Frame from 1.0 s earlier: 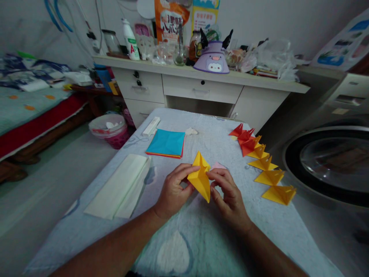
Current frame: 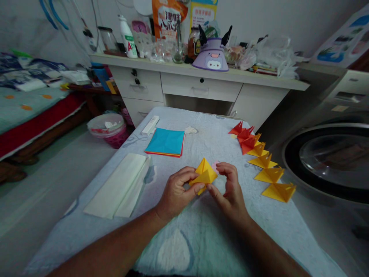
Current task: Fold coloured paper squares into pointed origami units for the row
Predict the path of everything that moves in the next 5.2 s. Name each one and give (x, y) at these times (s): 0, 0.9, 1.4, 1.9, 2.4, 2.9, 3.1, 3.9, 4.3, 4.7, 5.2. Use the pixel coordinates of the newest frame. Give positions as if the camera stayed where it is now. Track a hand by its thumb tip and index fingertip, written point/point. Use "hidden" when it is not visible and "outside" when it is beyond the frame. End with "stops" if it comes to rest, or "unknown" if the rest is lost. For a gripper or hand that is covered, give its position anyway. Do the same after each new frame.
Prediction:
yellow folded origami paper: (204, 175) (208, 187) (205, 180) (200, 171) (203, 175) (201, 173) (201, 173) (195, 164) stops
left hand: (203, 184)/(203, 183) (206, 194)/(201, 197) (205, 188)/(203, 184) (201, 182)/(193, 163) (198, 184)/(198, 173) (197, 182)/(197, 173) (196, 182)/(198, 175) (196, 174)/(196, 173) stops
right hand: (210, 184)/(215, 171) (210, 182)/(210, 185) (219, 174)/(214, 171) (214, 181)/(213, 174) (213, 184)/(212, 170) (213, 187)/(210, 178) (212, 188)/(210, 182) (213, 186)/(210, 171) stops

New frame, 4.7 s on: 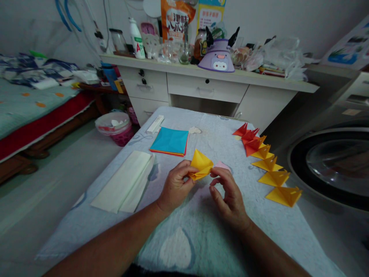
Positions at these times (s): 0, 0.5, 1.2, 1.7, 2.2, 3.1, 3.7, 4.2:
yellow folded origami paper: (201, 165) (200, 164) (201, 170) (204, 173) (204, 173) (207, 186) (209, 193) (208, 189)
left hand: (200, 177)/(201, 175) (201, 174)/(200, 172) (200, 181)/(204, 179) (202, 183)/(206, 180) (205, 185)/(204, 185) (209, 196)/(208, 179) (210, 200)/(209, 199) (211, 196)/(208, 196)
right hand: (213, 189)/(212, 171) (214, 188)/(212, 170) (212, 191)/(208, 174) (212, 188)/(206, 182) (212, 187)/(209, 187) (213, 182)/(213, 186) (216, 183)/(218, 188) (218, 181)/(214, 184)

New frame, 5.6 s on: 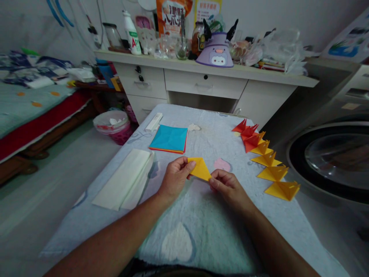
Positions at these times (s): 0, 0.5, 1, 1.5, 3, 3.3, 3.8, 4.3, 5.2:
yellow folded origami paper: (199, 169) (203, 178) (201, 183) (199, 186) (200, 180) (201, 179) (200, 180) (201, 178) (203, 176)
left hand: (196, 163)/(194, 167) (203, 168)/(201, 170) (201, 171)/(199, 168) (191, 179)/(203, 177) (194, 178)/(200, 179) (196, 180)/(199, 180) (197, 178)/(197, 180) (199, 178)/(197, 178) (204, 173)/(200, 168)
right hand: (209, 179)/(212, 186) (212, 176)/(209, 165) (208, 180)/(205, 176) (209, 181)/(204, 180) (214, 184)/(200, 180) (210, 178)/(208, 177) (206, 179)/(206, 179) (206, 177)/(209, 169) (209, 173)/(209, 172)

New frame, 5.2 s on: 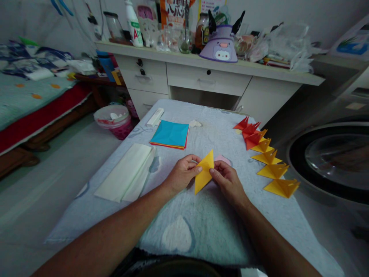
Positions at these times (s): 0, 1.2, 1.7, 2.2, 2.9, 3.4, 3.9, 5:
left hand: (205, 169)/(201, 164) (197, 172)/(200, 170) (195, 173)/(202, 173) (195, 174)/(202, 174) (197, 172)/(198, 173) (196, 172)/(199, 171) (201, 176)/(203, 175) (201, 180)/(204, 178)
right hand: (210, 169)/(210, 168) (208, 173)/(205, 171) (212, 181)/(202, 175) (209, 179)/(203, 176) (208, 172)/(205, 173) (209, 176)/(204, 174) (210, 178)/(200, 176) (214, 175)/(198, 167)

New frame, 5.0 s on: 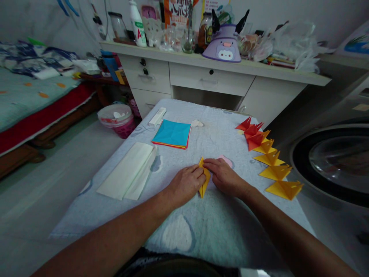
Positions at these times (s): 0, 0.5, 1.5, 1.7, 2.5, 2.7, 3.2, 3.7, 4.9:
left hand: (202, 180)/(205, 178) (203, 180)/(206, 179) (203, 179)/(206, 177) (203, 179)/(206, 177) (203, 180)/(207, 178) (203, 179)/(208, 178) (203, 179)/(207, 177) (203, 180)/(206, 177) (197, 174)/(203, 173)
right hand: (215, 175)/(199, 167) (212, 170)/(202, 160) (207, 175)/(198, 162) (208, 175)/(199, 161) (206, 171)/(200, 159) (205, 169)/(201, 158) (207, 171)/(200, 160) (206, 168)/(204, 155) (210, 174)/(208, 169)

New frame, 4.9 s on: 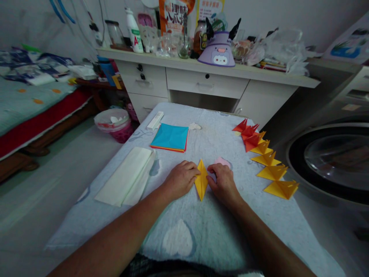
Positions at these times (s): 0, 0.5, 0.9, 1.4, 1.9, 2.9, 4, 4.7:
yellow folded origami paper: (201, 180) (201, 179) (202, 179) (202, 179) (202, 179) (210, 178) (206, 173) (205, 173)
left hand: (196, 177)/(202, 175) (193, 178)/(202, 176) (196, 177)/(202, 174) (194, 176)/(203, 174) (198, 177)/(204, 177) (199, 172)/(201, 171) (209, 179)/(205, 173) (208, 178)/(206, 176)
right hand: (209, 176)/(207, 172) (209, 177)/(206, 172) (217, 180)/(206, 172) (212, 178)/(207, 168) (208, 176)/(206, 171) (220, 171)/(206, 169) (208, 177)/(209, 177) (208, 175)/(207, 177)

